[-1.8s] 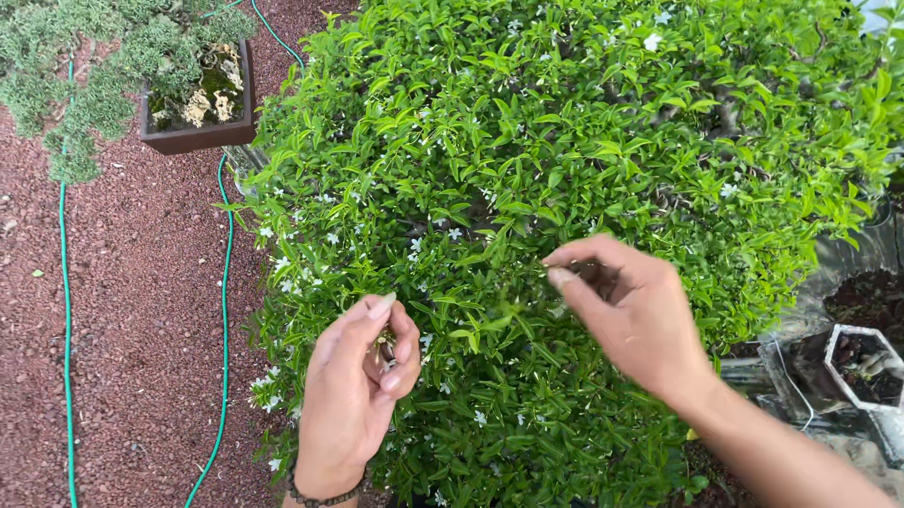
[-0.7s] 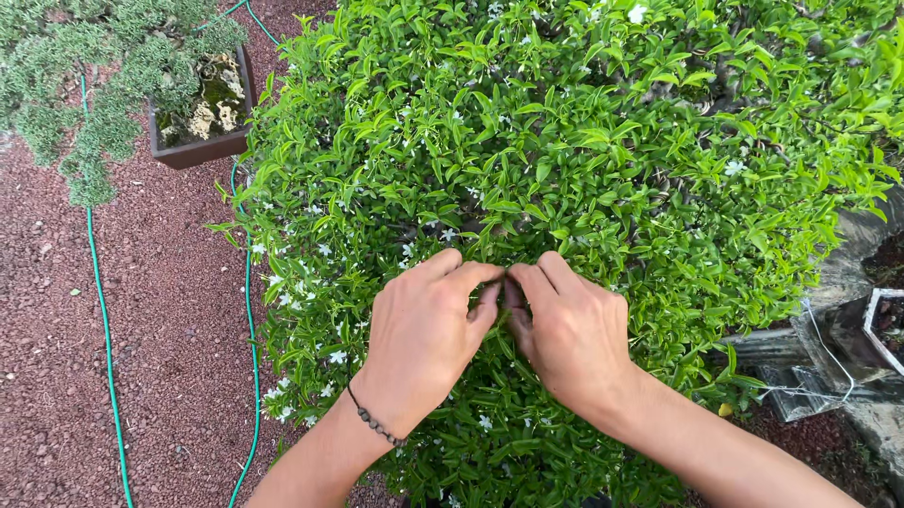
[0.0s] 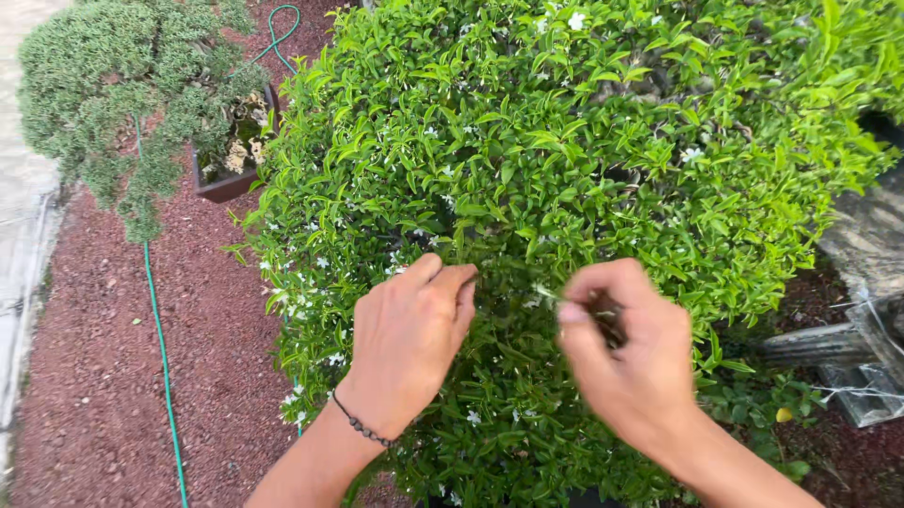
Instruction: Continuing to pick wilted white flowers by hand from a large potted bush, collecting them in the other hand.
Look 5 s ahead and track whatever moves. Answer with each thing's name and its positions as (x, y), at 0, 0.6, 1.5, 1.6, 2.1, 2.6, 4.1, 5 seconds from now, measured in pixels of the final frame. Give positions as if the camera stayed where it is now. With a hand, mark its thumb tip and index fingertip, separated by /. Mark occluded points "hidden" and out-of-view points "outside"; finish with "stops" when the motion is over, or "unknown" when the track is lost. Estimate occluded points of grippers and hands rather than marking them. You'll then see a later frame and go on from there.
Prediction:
bunch of wilted white flowers: hidden hidden hidden hidden hidden (415, 245) hidden (485, 239)
bunch of white flowers and buds: (600, 317) (700, 415) (627, 342) (588, 336) (559, 315) (610, 343) (614, 340) (557, 309)
left hand: (471, 296)/(473, 278) (479, 290)/(475, 289) (467, 295)/(464, 291) (470, 292)/(464, 286) (395, 241)/(384, 259) (446, 260)/(453, 252) (480, 239)/(468, 255) (513, 244)/(509, 253)
right hand: (571, 321)/(566, 312) (702, 406)/(671, 388) (589, 333)/(587, 327) (565, 321)/(565, 309) (548, 300)/(554, 305) (606, 330)/(606, 331) (637, 363)/(624, 324) (540, 290)/(556, 287)

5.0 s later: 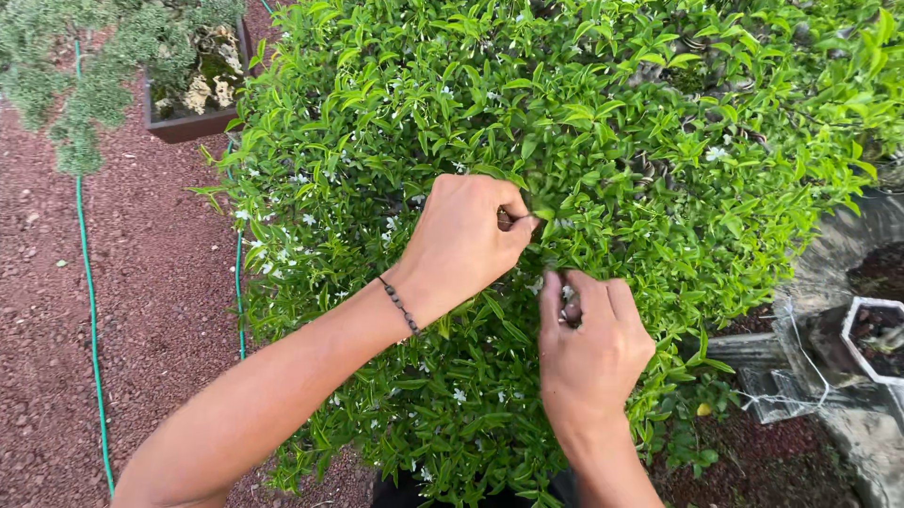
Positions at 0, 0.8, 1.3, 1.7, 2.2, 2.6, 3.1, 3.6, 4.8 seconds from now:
bunch of wilted white flowers: (504, 220) (443, 344) (465, 355) (491, 371) (470, 384) (498, 356) (503, 379) (486, 383) (465, 376)
bunch of white flowers and buds: (568, 301) (592, 287) (610, 317) (720, 392) (659, 346) (643, 379) (623, 418) (622, 410) (620, 386)
left hand: (534, 228)/(527, 237) (503, 344)/(492, 356) (513, 353)/(509, 363) (506, 348)/(528, 344) (511, 366)/(509, 395) (539, 355)/(540, 361) (548, 383)/(550, 386) (531, 383)/(532, 391) (502, 376)/(512, 383)
right hand: (553, 279)/(569, 278) (577, 251)/(586, 262) (585, 302)/(580, 306) (737, 396)/(732, 399) (621, 345)/(612, 316) (607, 337)/(613, 344) (586, 402)/(594, 389) (590, 391)/(595, 390) (587, 371)/(590, 365)

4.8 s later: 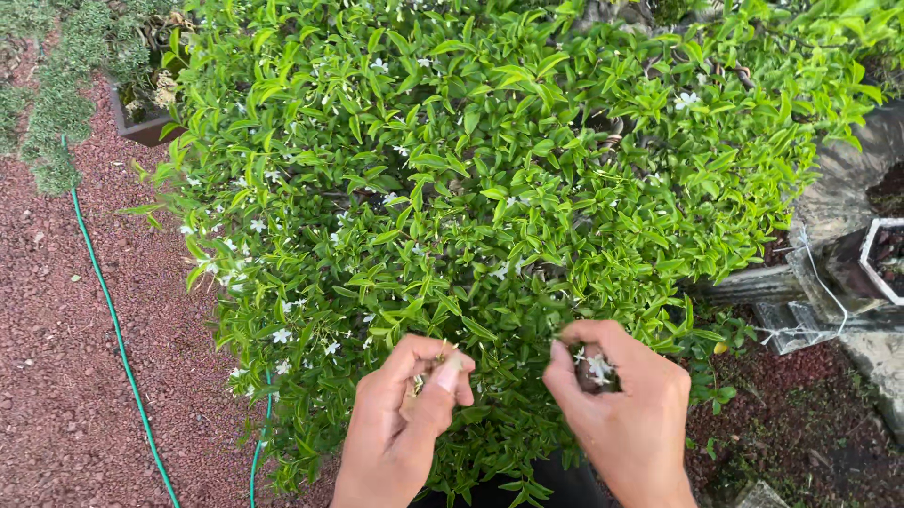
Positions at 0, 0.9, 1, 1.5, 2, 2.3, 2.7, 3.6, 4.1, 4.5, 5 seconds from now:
bunch of wilted white flowers: (421, 381) hidden hidden hidden (463, 330) (351, 416) (340, 446) (344, 441) (384, 443) (397, 435) (429, 417)
bunch of white flowers and buds: (596, 368) (669, 360) (671, 352) (671, 345) (693, 354) (693, 361) hidden hidden hidden (685, 368) (715, 393)
left hand: (459, 379)/(475, 381) (514, 281)/(498, 269) (511, 282)/(500, 268) (508, 273)/(501, 264) (499, 308)/(490, 292) (335, 410)/(342, 422) (348, 412)/(361, 421) (357, 434)/(366, 450) (392, 430)/(394, 448) (415, 430)/(418, 451) (455, 422)/(457, 433)
right hand: (561, 355)/(563, 349) (684, 364)/(673, 354) (688, 360)/(678, 349) (691, 357)/(683, 346) (710, 351)/(681, 352) (653, 338)/(678, 338) (605, 308)/(595, 297) (571, 315)/(575, 308) (561, 326)/(570, 315) (616, 356)/(608, 350) (649, 386)/(647, 391)

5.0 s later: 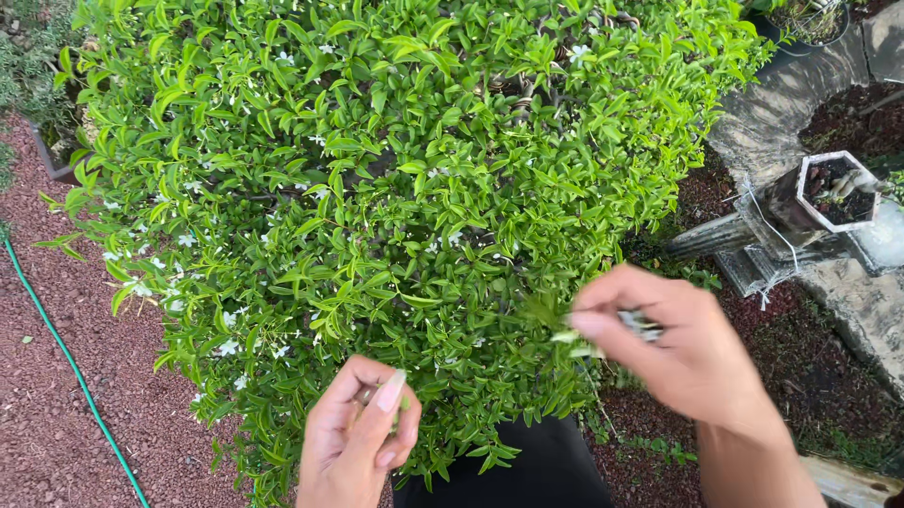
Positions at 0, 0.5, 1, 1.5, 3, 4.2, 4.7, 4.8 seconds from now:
bunch of wilted white flowers: (373, 398) (430, 375) (383, 402) (350, 392) (404, 415) (415, 395) (418, 395) (422, 395)
bunch of white flowers and buds: (637, 325) (586, 382) (566, 359) (571, 374) (538, 356) (494, 375) (495, 378) (505, 373)
left hand: (399, 398)/(405, 409) (463, 370)/(477, 381) (416, 381)/(439, 360) (385, 373)/(382, 399) (445, 386)/(436, 372) (446, 375)/(436, 375) (447, 380)/(434, 372) (446, 382)/(431, 372)
right hand: (579, 330)/(578, 335) (553, 363)/(552, 350) (545, 329)/(554, 328) (545, 363)/(556, 362) (504, 363)/(493, 354) (463, 363)/(463, 348) (475, 357)/(471, 353) (483, 358)/(480, 352)

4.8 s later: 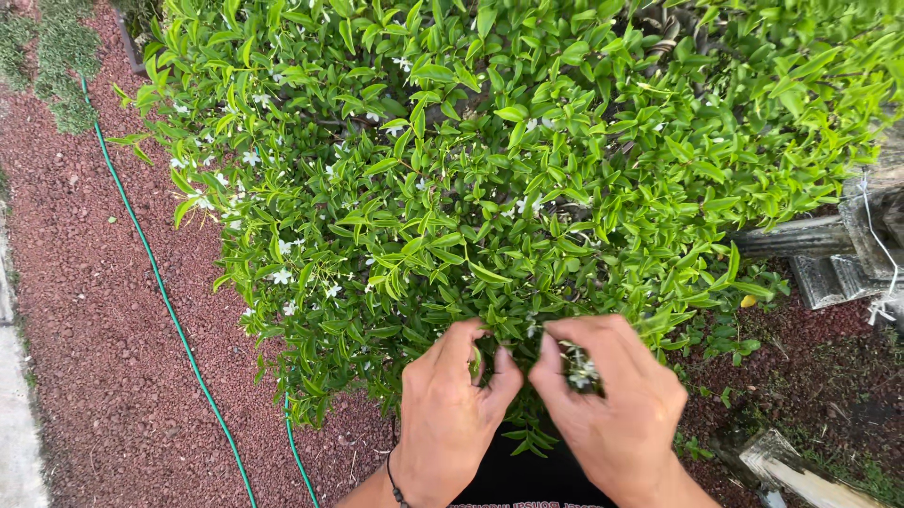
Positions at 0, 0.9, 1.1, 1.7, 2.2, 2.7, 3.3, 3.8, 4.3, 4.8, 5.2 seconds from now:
bunch of wilted white flowers: (477, 365) (417, 344) (443, 333) (472, 330) (459, 330) (423, 338) (421, 336) (419, 334) (387, 369) (396, 375) (403, 379)
bunch of white flowers and buds: (579, 367) (614, 297) (632, 322) (591, 323) (561, 324) (645, 271) (634, 318) (625, 316) (546, 322) (575, 325) (603, 328)
left hand: (505, 358)/(491, 344) (462, 342)/(457, 340) (481, 331)/(492, 312) (512, 325)/(506, 313) (505, 327)/(498, 312) (466, 320)/(464, 290) (468, 317)/(474, 299) (445, 337)/(440, 313) (425, 348)/(429, 331) (440, 368)/(435, 340) (443, 348)/(440, 336)
right hand: (555, 344)/(555, 338) (567, 305)/(564, 301) (583, 304)/(583, 309) (540, 306)/(533, 292) (537, 302)/(533, 296) (639, 257)/(642, 231) (605, 282)/(602, 321) (600, 280)/(599, 323) (511, 332)/(462, 306) (539, 294)/(523, 310) (523, 306)/(537, 322)

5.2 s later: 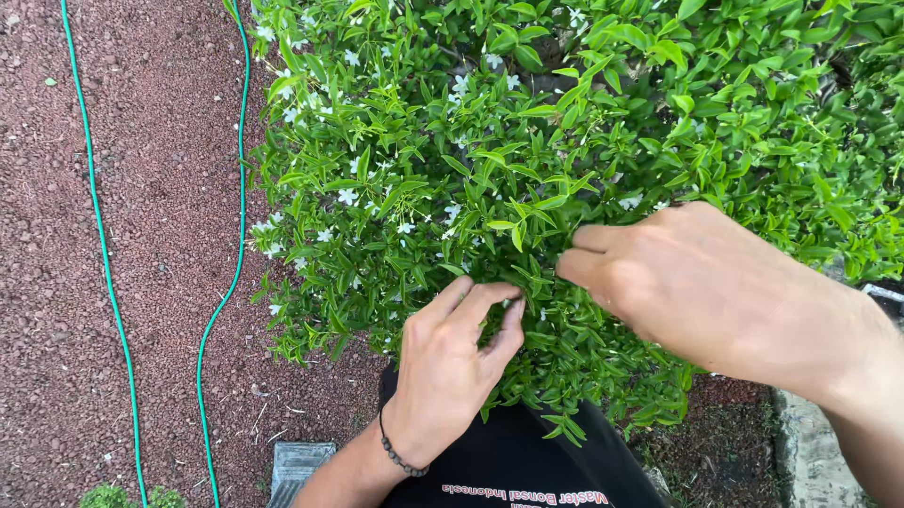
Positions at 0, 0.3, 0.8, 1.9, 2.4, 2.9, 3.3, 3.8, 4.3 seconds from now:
bunch of wilted white flowers: (469, 335) (467, 339) (513, 352) (599, 376) (597, 372) (601, 373) (581, 385) (429, 362) (493, 363)
bunch of white flowers and buds: (724, 334) (742, 340) (833, 389) (722, 378) (803, 427) (782, 408) (786, 387) (696, 363) (713, 405)
left hand: (519, 315)/(518, 302) (503, 341)/(507, 333) (535, 349)/(513, 362) (640, 354)/(641, 341) (634, 349)/(636, 333) (623, 347)/(626, 339) (608, 370)/(609, 349) (471, 363)/(457, 374) (543, 357)/(539, 332)
right hand: (619, 295)/(632, 313) (662, 339)/(650, 297) (766, 387)/(761, 376) (697, 325)/(714, 330) (770, 382)/(772, 377) (769, 399)/(775, 405) (771, 396)/(773, 366) (644, 348)/(645, 328) (724, 370)/(715, 392)

